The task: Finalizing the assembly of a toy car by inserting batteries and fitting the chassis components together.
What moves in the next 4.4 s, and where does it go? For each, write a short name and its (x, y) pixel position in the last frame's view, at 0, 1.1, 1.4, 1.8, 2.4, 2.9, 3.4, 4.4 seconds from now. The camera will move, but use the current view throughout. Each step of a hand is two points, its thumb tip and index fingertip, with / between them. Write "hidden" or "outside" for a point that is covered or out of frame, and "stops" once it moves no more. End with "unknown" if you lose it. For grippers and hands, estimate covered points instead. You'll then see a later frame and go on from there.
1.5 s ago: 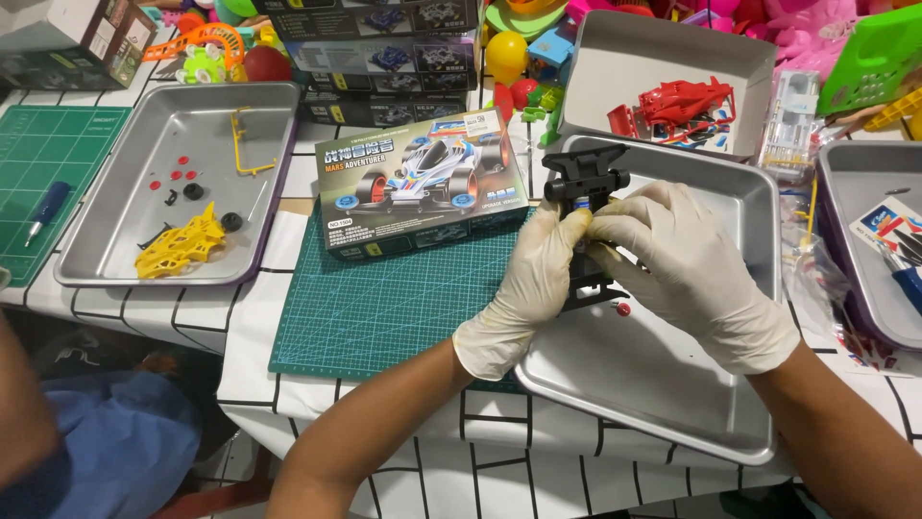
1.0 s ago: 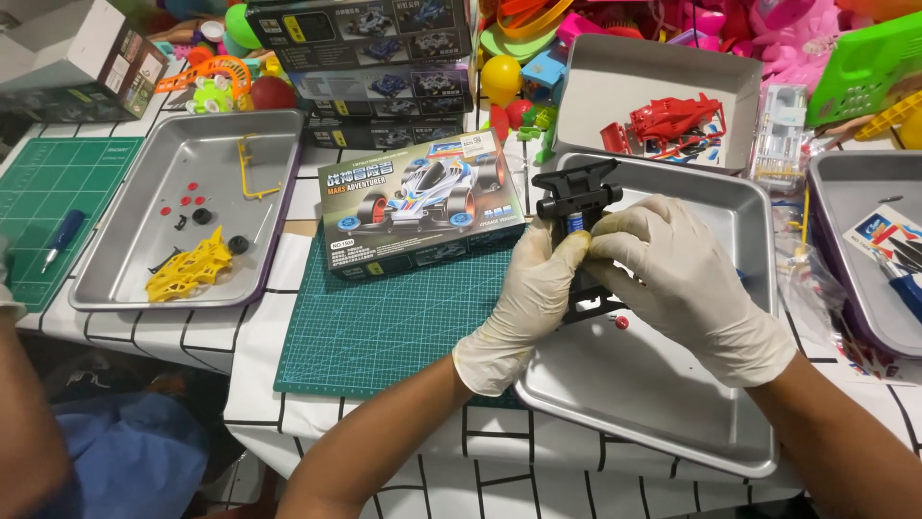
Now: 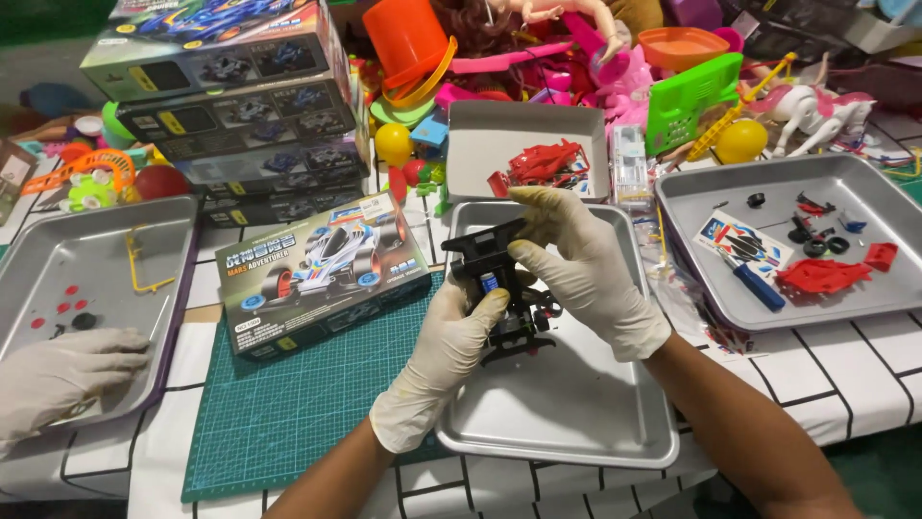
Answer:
black toy car chassis: (497, 285) (476, 260) (490, 266) (485, 269) stops
left hand: (533, 294)/(523, 254) (480, 262)/(479, 237) (492, 277)/(485, 250) (499, 265)/(495, 238) (480, 263)/(485, 243) (474, 266)/(497, 262) (477, 270)/(472, 253) (481, 265)/(498, 254)
right hand: (505, 248)/(515, 191) (491, 281)/(487, 272) (498, 291)/(512, 270) (492, 286)/(507, 252) (494, 277)/(519, 236) (486, 282)/(479, 261) (491, 273)/(480, 262) (494, 274)/(480, 265)

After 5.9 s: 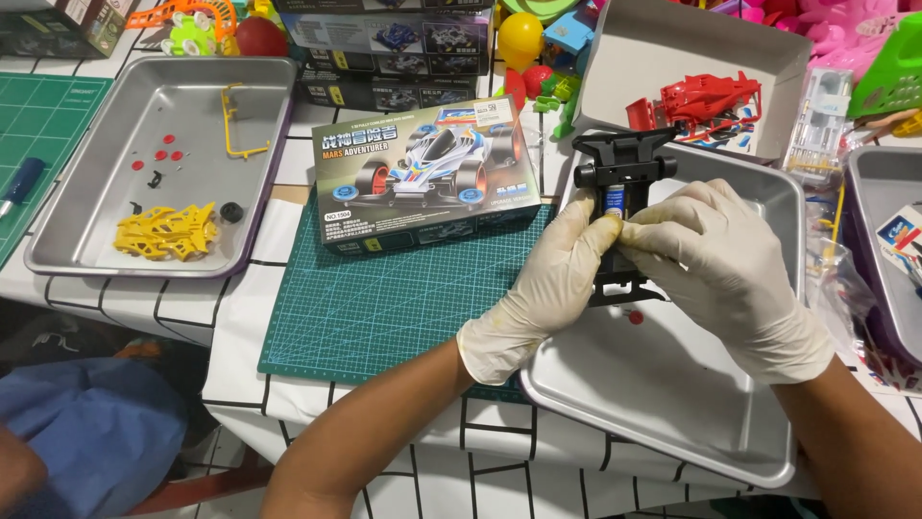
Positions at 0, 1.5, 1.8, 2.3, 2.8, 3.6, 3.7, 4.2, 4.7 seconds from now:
black toy car chassis: (622, 212) (609, 210) (610, 203) (603, 204) (653, 194) (640, 199) (626, 194) (635, 199) (642, 205)
blue and white AA battery: hidden hidden hidden outside outside (828, 154) (732, 163) (694, 209) (680, 208)
left hand: (612, 212)/(626, 219) (638, 228)/(634, 175) (619, 210)/(614, 165) (614, 206)/(619, 172) (657, 196)/(668, 162) (638, 203)/(650, 162) (626, 195)/(635, 158) (632, 206)/(632, 164) (638, 217)/(639, 165)
right hand: (620, 242)/(627, 232) (675, 194)/(734, 98) (714, 184)/(746, 111) (749, 233)/(778, 192) (916, 267)/(892, 254) (825, 176)/(820, 116) (732, 192)/(731, 140) (679, 225)/(689, 192) (669, 220)/(678, 192)

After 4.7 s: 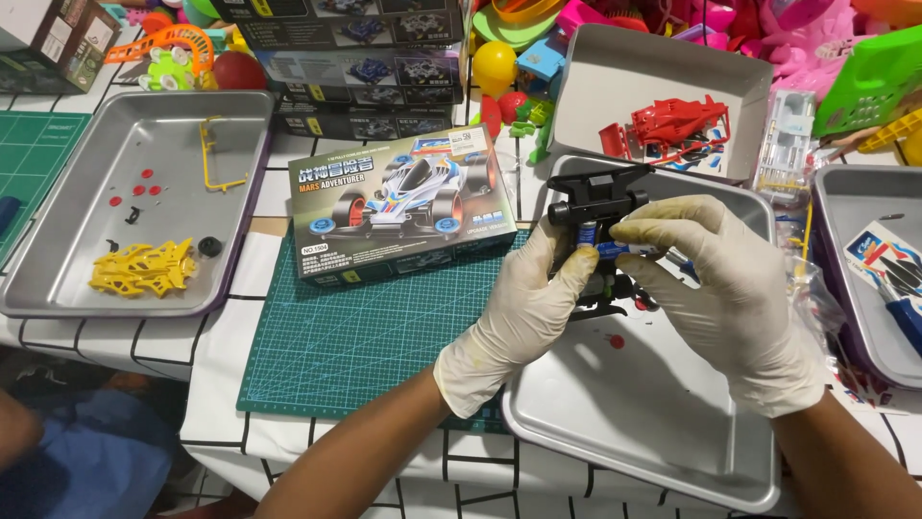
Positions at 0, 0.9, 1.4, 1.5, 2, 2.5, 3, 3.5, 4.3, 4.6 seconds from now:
blue and white AA battery: (625, 248) (618, 243) (620, 244) (623, 242) (621, 239) (615, 238) (615, 238) (616, 239) (607, 240) (604, 239)
left hand: (592, 252)/(593, 199) (597, 256)/(601, 214) (598, 256)/(599, 214) (599, 257)/(598, 208) (600, 256)/(597, 211) (601, 257)/(605, 224) (605, 259)/(605, 220) (607, 261)/(607, 221) (599, 251)/(596, 204) (594, 251)/(594, 215)
right hand: (621, 255)/(626, 229) (621, 248)/(624, 224) (620, 248)/(640, 223) (630, 243)/(657, 219) (627, 243)/(644, 238) (622, 244)/(643, 245) (622, 241)/(643, 243) (619, 242)/(632, 235) (607, 272)/(621, 240) (611, 264)/(631, 239)

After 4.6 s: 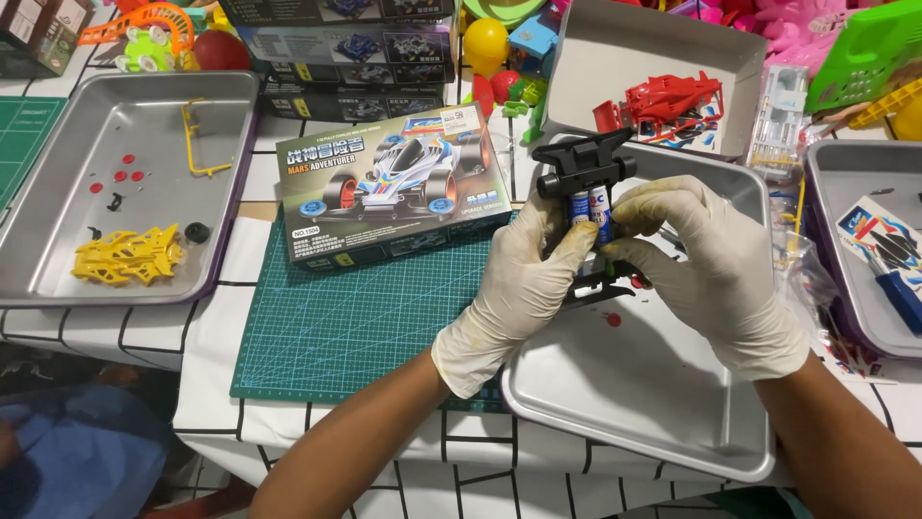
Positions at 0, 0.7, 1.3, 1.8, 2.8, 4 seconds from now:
black toy car chassis: (588, 211) (579, 206) (630, 245) (635, 249) (596, 214) (602, 216)
blue and white AA battery: (601, 213) (598, 207) (717, 159) (693, 168) (660, 209) (618, 216)
left hand: (590, 228)/(589, 192) (586, 217)/(586, 181) (619, 260)/(633, 231) (623, 261)/(617, 231) (592, 220)/(582, 165) (598, 229)/(594, 189)
right hand: (608, 240)/(628, 213) (628, 234)/(605, 213) (707, 186)/(686, 159) (696, 208)/(657, 185) (646, 229)/(679, 173) (619, 217)/(635, 190)

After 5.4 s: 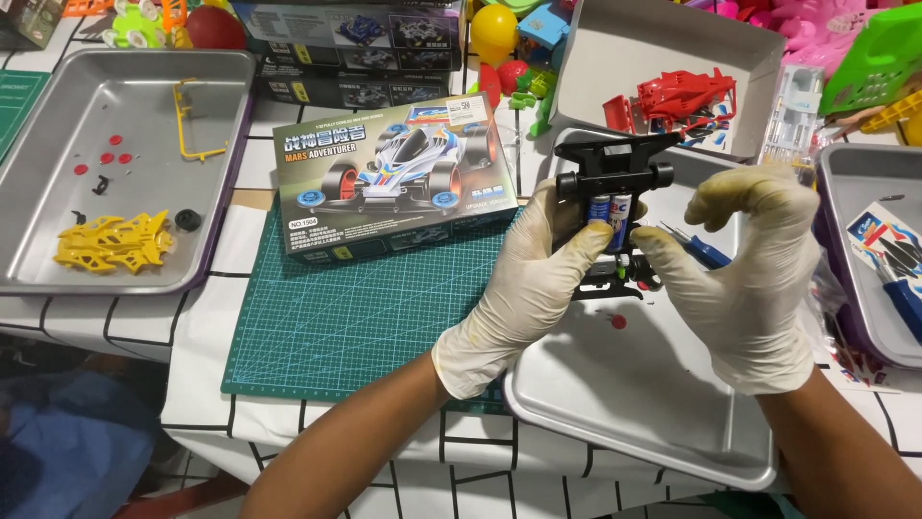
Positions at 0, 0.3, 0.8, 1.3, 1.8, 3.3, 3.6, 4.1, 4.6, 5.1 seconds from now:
black toy car chassis: (611, 212) (626, 229) (634, 228) (629, 234) (637, 239) (643, 246) stops
blue and white AA battery: (619, 219) (635, 228) (641, 231) (636, 238) (644, 244) (649, 255) stops
left hand: (610, 222)/(606, 177) (622, 241)/(627, 198) (626, 242)/(630, 215) (625, 251)/(625, 216) (630, 259)/(631, 221) (638, 266)/(636, 240) (638, 265)/(640, 235) (629, 265)/(630, 233) (636, 261)/(635, 229) (631, 265)/(627, 246)
right hand: (642, 224)/(719, 204) (640, 228)/(684, 127) (645, 226)/(675, 147) (640, 234)/(665, 158) (644, 238)/(653, 162) (653, 229)/(665, 170) (656, 228)/(667, 172) (649, 233)/(663, 178) (672, 226)/(681, 161) (652, 233)/(669, 177)

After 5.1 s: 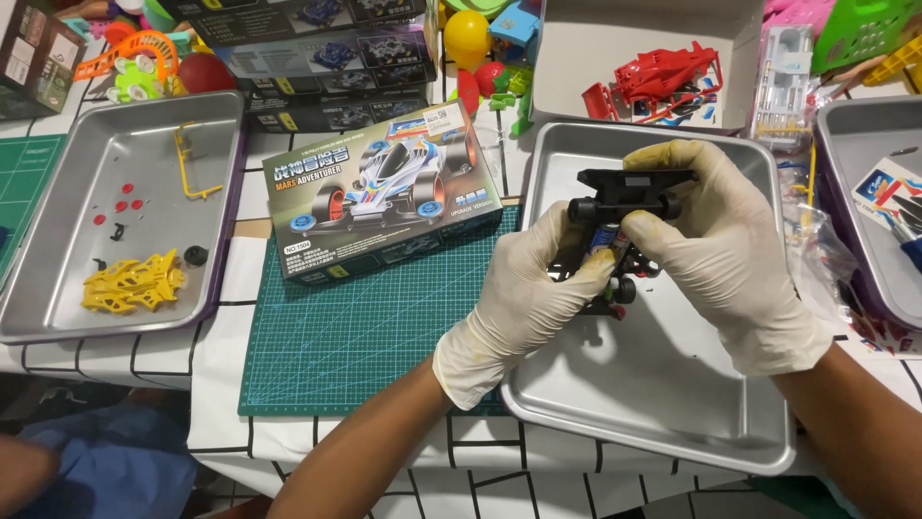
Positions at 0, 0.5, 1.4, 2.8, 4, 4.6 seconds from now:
black toy car chassis: (617, 239) (602, 226) (545, 181) (529, 180) (509, 172) (533, 179)
blue and white AA battery: (622, 242) (609, 230) (552, 185) (538, 180) (514, 165) (541, 178)
left hand: (608, 256)/(603, 237) (605, 240)/(603, 210) (551, 199)/(537, 165) (532, 190)/(522, 150) (509, 177)/(498, 156) (533, 188)/(533, 158)
right hand: (624, 222)/(636, 164) (656, 199)/(660, 131) (611, 227)/(624, 257) (613, 200)/(614, 188) (612, 215)/(610, 175) (609, 227)/(604, 187)

